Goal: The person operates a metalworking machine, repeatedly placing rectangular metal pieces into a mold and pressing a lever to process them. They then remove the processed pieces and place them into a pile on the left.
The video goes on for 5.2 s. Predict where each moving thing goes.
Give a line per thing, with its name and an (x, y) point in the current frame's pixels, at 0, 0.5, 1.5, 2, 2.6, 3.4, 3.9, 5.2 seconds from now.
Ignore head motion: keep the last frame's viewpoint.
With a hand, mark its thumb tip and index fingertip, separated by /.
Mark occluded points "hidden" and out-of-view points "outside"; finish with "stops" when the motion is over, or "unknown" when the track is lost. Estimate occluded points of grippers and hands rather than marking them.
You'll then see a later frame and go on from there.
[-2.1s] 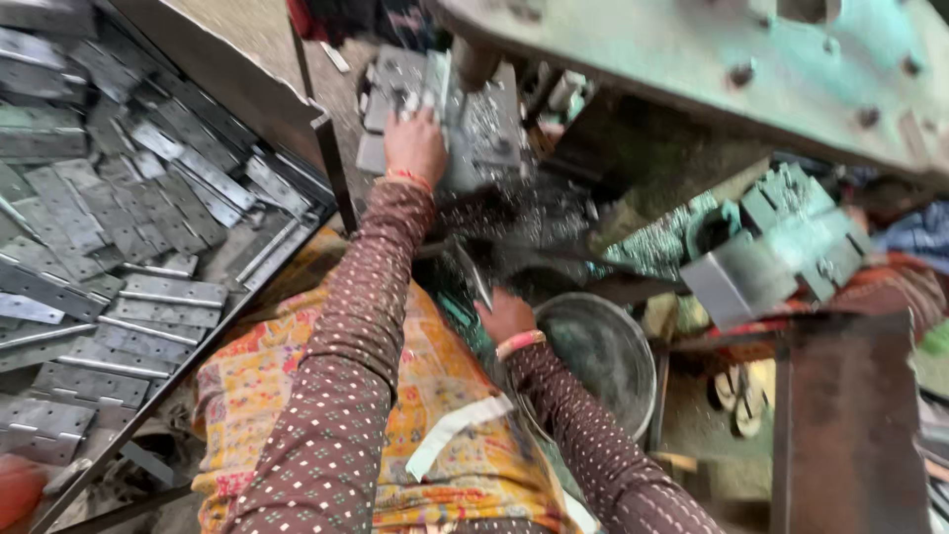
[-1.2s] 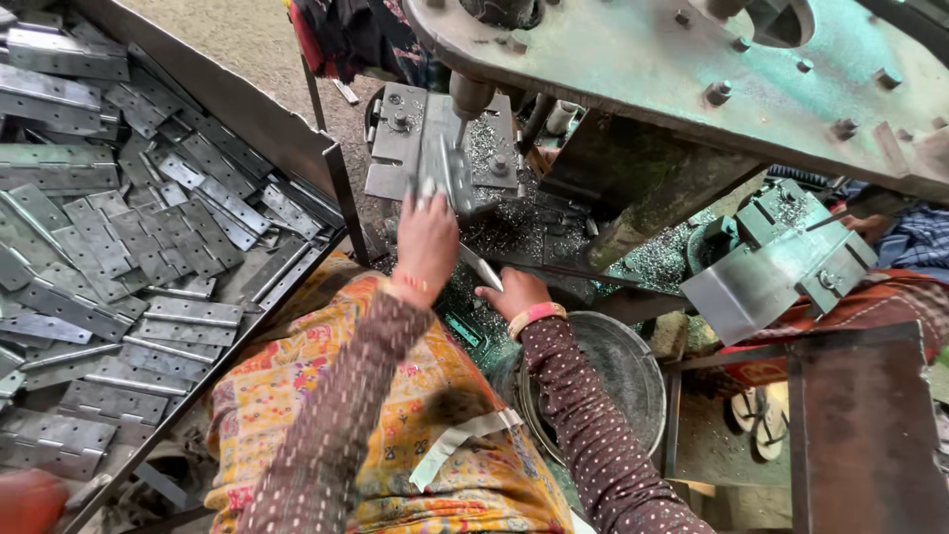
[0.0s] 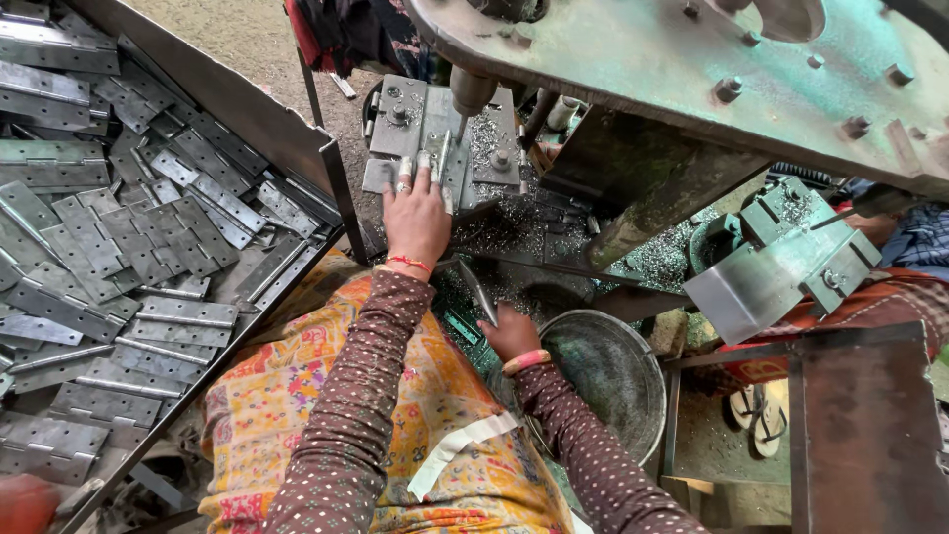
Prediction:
steel hinge with holes: (440, 163) (442, 154) (449, 120) (443, 127) (443, 127) (443, 127) (443, 127) hidden
steel hinge with holes: (191, 234) (191, 234) (191, 234) (191, 234) (204, 229) (443, 207) (449, 179) (447, 130)
left hand: (438, 201)/(433, 187) (444, 184)/(435, 174) (444, 168)/(442, 168) (318, 211)/(302, 204) (206, 254)/(188, 242) (454, 253)/(440, 231) (447, 211)/(440, 204) (438, 171)/(438, 177)
right hand: (477, 319)/(497, 315) (479, 324)/(499, 315) (487, 316)/(507, 310) (490, 323)/(514, 318) (491, 328)/(515, 325) (482, 314)/(503, 306) (483, 331)/(500, 327) (486, 314)/(509, 307)

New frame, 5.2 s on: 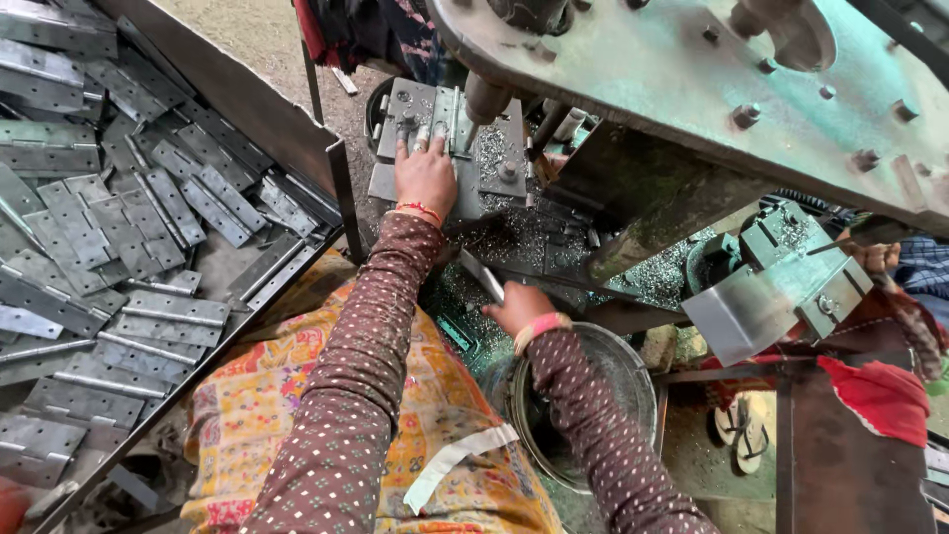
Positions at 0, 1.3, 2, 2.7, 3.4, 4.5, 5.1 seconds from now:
metal press lever handle: (482, 276) (488, 277) (483, 290) (481, 275) (487, 302) (495, 299) (489, 292)
steel hinge with holes: (454, 123) (443, 178) (454, 165) (453, 135) (448, 114) (459, 120) (459, 120)
steel hinge with holes: (135, 234) (135, 234) (135, 234) (135, 234) (135, 234) (141, 253) (438, 192)
left hand: (444, 165)/(443, 171) (462, 201)/(425, 164) (448, 201)/(445, 192) (453, 180)/(449, 169) (455, 173)/(454, 175) (134, 266)/(112, 253) (420, 212)/(418, 189)
right hand: (487, 311)/(510, 305) (501, 271)/(525, 264) (481, 323)/(503, 312) (486, 310)/(509, 301) (485, 333)/(507, 329) (489, 327)/(513, 325) (487, 324)/(512, 319)

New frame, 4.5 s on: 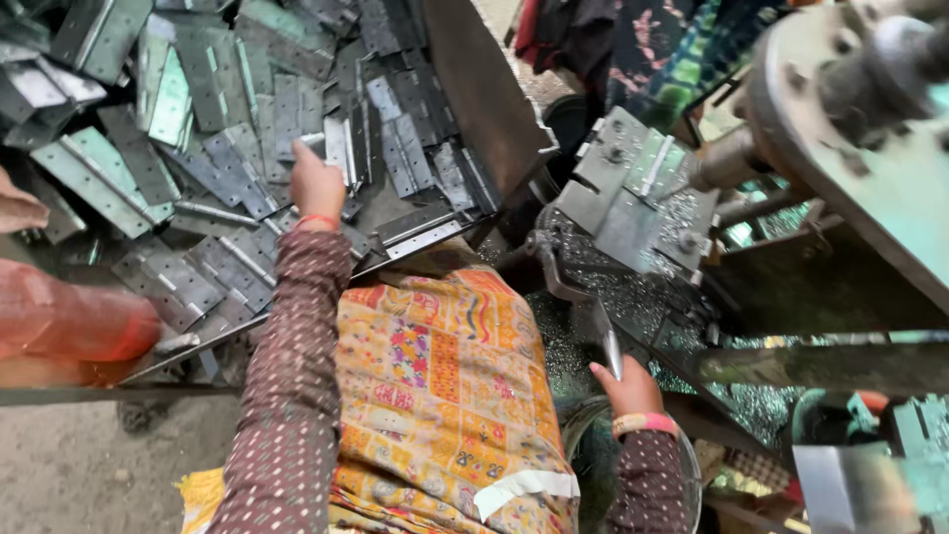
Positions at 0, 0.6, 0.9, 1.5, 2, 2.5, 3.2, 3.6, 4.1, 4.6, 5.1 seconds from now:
metal press lever handle: (608, 338) (604, 329) (613, 321) (590, 339) (597, 336) (600, 326) (584, 340) (595, 336) (601, 320) (612, 316) (628, 326)
steel hinge with holes: (335, 151) (661, 237) (678, 249) (677, 223) (671, 203) (673, 209) (676, 194) (678, 172) (674, 176) (660, 209) (684, 238)
left hand: (325, 160)/(313, 141) (601, 231)/(607, 209) (642, 274)/(620, 243) (628, 246)/(623, 234) (632, 225)/(625, 209) (628, 234)/(624, 220) (641, 225)/(629, 217) (636, 205)/(629, 203) (634, 202)/(620, 207) (624, 239)/(617, 231) (677, 246)/(669, 240)
right hand: (592, 361)/(611, 371) (590, 357)/(612, 364) (598, 353)/(618, 355) (579, 365)/(594, 371) (583, 363)/(604, 370) (588, 358)/(607, 362) (575, 364)/(593, 371) (586, 363)/(605, 370) (590, 353)/(607, 361) (618, 330)/(641, 339) (666, 322)/(684, 327)

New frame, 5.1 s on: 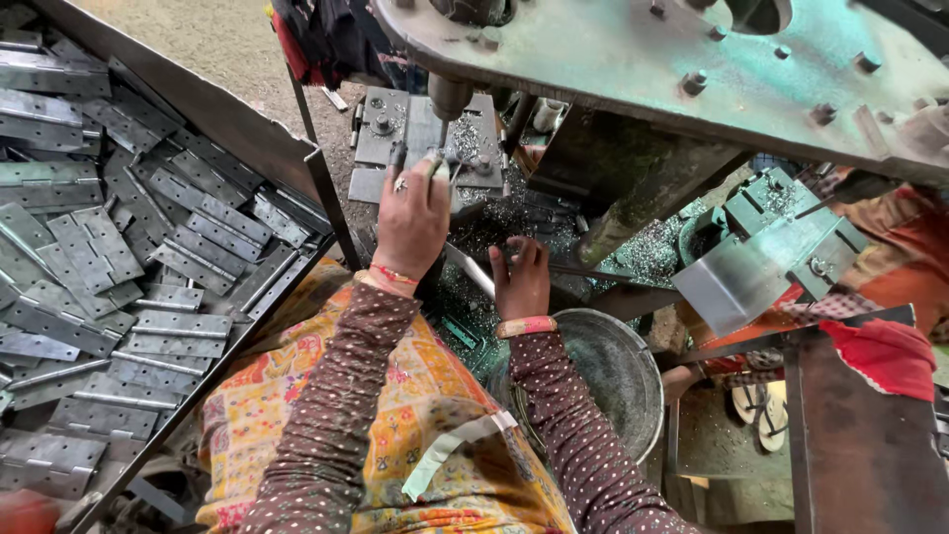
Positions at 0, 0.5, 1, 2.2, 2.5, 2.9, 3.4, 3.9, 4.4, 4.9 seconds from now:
metal press lever handle: (470, 268) (470, 268) (472, 291) (474, 278) (480, 301) (488, 291) (487, 292) (479, 285) (479, 274) (479, 295)
steel hinge with holes: (432, 175) (431, 188) (435, 168) (432, 131) (437, 120) stops
steel hinge with holes: (196, 258) (196, 258) (196, 258) (196, 258) (196, 258) (196, 258) (185, 260) (339, 151) (429, 197) (435, 167)
left hand: (446, 184)/(437, 183) (437, 227)/(422, 198) (431, 203)/(426, 198) (435, 181)/(429, 173) (442, 163)/(433, 162) (309, 220)/(292, 209) (206, 261)/(158, 257) (345, 166)/(321, 154) (443, 229)/(422, 205) (429, 208)/(428, 194)
right hand: (493, 248)/(516, 243) (483, 258)/(506, 252) (475, 327)/(494, 318) (478, 310)/(502, 301) (477, 326)/(498, 322) (487, 319)/(511, 314) (486, 318)/(510, 314) (481, 315)/(506, 311) (478, 306)/(503, 295) (481, 324)/(498, 322)

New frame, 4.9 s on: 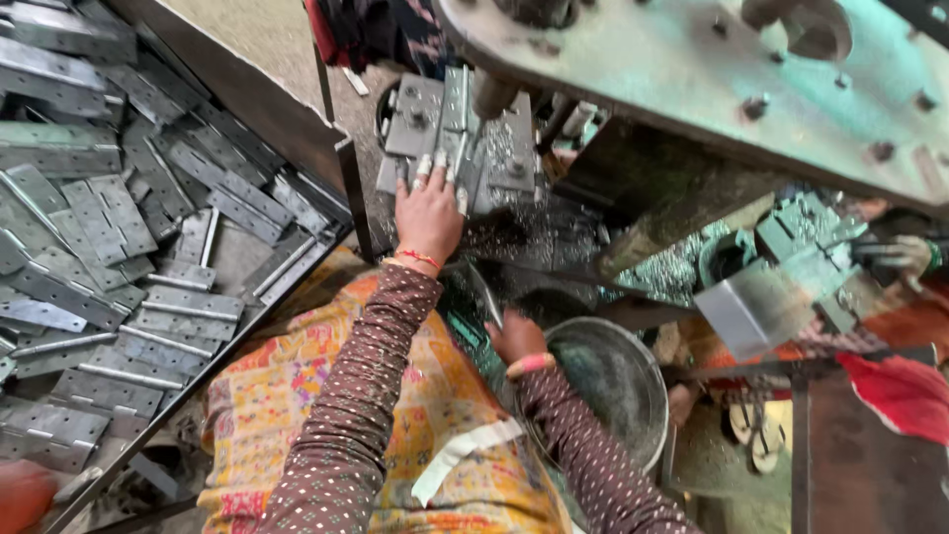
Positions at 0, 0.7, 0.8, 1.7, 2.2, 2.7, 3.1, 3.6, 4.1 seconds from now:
metal press lever handle: (486, 295) (491, 292) (491, 274) (487, 291) (481, 310) (494, 276) (487, 281) (488, 270) (487, 291)
steel hinge with holes: (457, 163) (460, 150) (460, 148) (462, 114) (463, 130) (462, 209) (452, 163) (457, 179) (457, 159)
left hand: (448, 204)/(447, 190) (461, 189)/(453, 176) (457, 193)/(452, 186) (457, 169)/(457, 173) (450, 164)/(446, 172) (454, 242)/(454, 218) (470, 186)/(462, 174) (466, 206)/(451, 191) (441, 203)/(441, 203)
right hand: (486, 324)/(503, 323) (492, 323)/(513, 323) (494, 311)/(518, 305) (487, 319)/(508, 317) (481, 336)/(498, 330) (506, 259)/(528, 257) (521, 259)/(532, 257) (496, 265)/(523, 258) (485, 321)/(507, 312)

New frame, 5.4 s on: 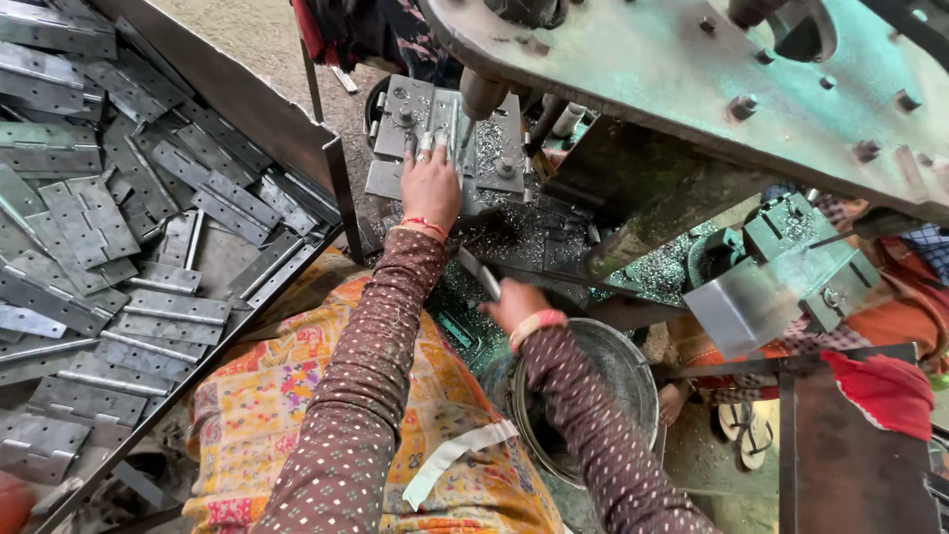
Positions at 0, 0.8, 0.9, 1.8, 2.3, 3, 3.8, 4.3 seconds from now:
metal press lever handle: (480, 274) (482, 297) (486, 298) (490, 290) (484, 291) (485, 277) (481, 303) (476, 301)
steel hinge with holes: (236, 209) (236, 209) (236, 209) (240, 195) (394, 166) (452, 178) (450, 156) (450, 139)
left hand: (451, 172)/(448, 171) (445, 171)/(444, 172) (429, 181)/(429, 178) (254, 207)/(197, 204) (388, 176)/(370, 152) (456, 209)/(447, 197) (450, 186)/(445, 181) (453, 180)/(449, 181)
right hand: (484, 309)/(505, 302) (480, 328)/(502, 324) (483, 326)/(506, 321) (489, 319)/(511, 317) (484, 320)/(509, 315) (485, 309)/(511, 302) (480, 332)/(502, 328) (477, 331)/(497, 328)

